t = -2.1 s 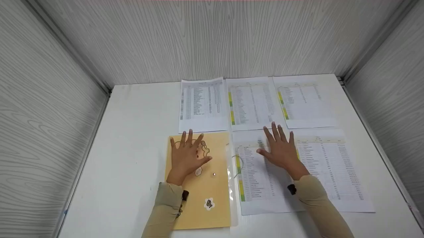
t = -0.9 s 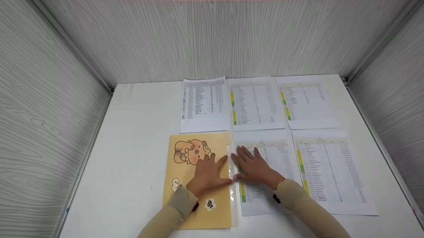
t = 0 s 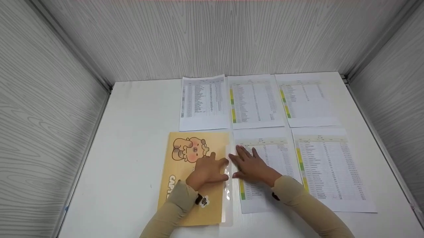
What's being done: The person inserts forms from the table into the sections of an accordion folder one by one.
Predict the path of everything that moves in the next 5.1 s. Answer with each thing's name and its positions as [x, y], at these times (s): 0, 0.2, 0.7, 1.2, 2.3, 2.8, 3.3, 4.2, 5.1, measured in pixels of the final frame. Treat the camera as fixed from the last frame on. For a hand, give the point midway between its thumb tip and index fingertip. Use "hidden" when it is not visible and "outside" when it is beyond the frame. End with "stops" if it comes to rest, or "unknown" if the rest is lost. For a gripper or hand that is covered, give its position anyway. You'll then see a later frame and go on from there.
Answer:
left hand: [225, 165] [224, 164] [217, 161] [208, 157] [180, 148] [182, 149] [183, 151] [176, 146] [177, 145]

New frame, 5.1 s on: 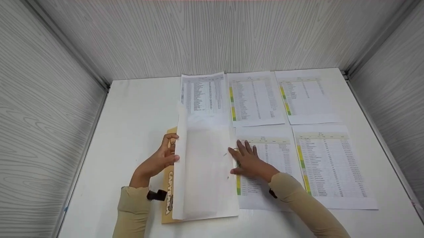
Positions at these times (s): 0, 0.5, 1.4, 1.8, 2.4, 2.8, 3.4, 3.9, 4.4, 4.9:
printed form with yellow-green margin: [268, 165] [268, 165] [268, 165] [266, 166] [267, 166] [267, 164] [270, 168] [278, 162] [286, 150] [270, 147]
right hand: [227, 157] [228, 153] [282, 141] [281, 144] [280, 144] [280, 142] [281, 141] [291, 137] [307, 124] [290, 116]

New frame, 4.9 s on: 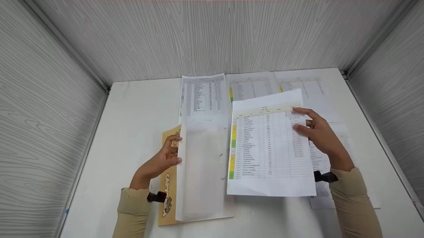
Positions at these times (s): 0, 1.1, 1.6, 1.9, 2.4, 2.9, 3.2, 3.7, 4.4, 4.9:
printed form with yellow-green margin: [270, 145] [226, 154] [223, 160] [214, 161] [200, 164] [199, 164] [200, 164] [194, 165] stops
right hand: [290, 115] [241, 120] [238, 126] [231, 127] [214, 131] [212, 139] [215, 140] [203, 143] [200, 150] [201, 151]

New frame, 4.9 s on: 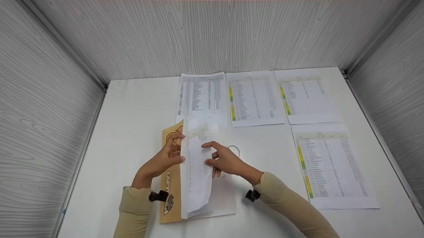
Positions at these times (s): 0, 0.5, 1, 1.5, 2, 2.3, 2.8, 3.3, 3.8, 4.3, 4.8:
right hand: [200, 151] [195, 155] [201, 152] [196, 153] [212, 151] [233, 146] [277, 135] [311, 135] [339, 141] [341, 151] [338, 155]

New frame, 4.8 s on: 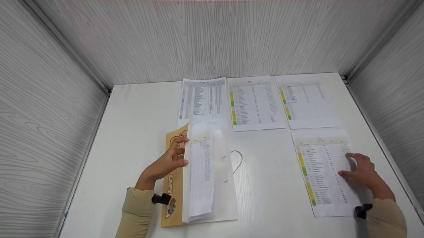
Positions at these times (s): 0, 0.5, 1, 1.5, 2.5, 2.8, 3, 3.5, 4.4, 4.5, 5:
printed form with yellow-green margin: [333, 170] [332, 171] [332, 171] [329, 173] [333, 166] [333, 154] [335, 144] [322, 129] [288, 128] [282, 129] [256, 143]
right hand: [339, 160] [341, 159] [339, 159] [342, 160] [347, 153] [351, 141] [352, 132] [341, 120] [302, 109] [298, 109] [273, 124]

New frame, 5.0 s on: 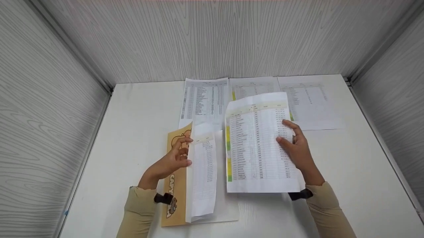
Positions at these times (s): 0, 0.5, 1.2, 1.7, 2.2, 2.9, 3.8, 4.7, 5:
printed form with yellow-green margin: [260, 145] [255, 162] [264, 151] [258, 141] [248, 150] [231, 166] [215, 167] [211, 168] [207, 168]
right hand: [276, 126] [267, 144] [279, 137] [276, 129] [264, 136] [249, 148] [226, 148] [229, 150] [225, 150]

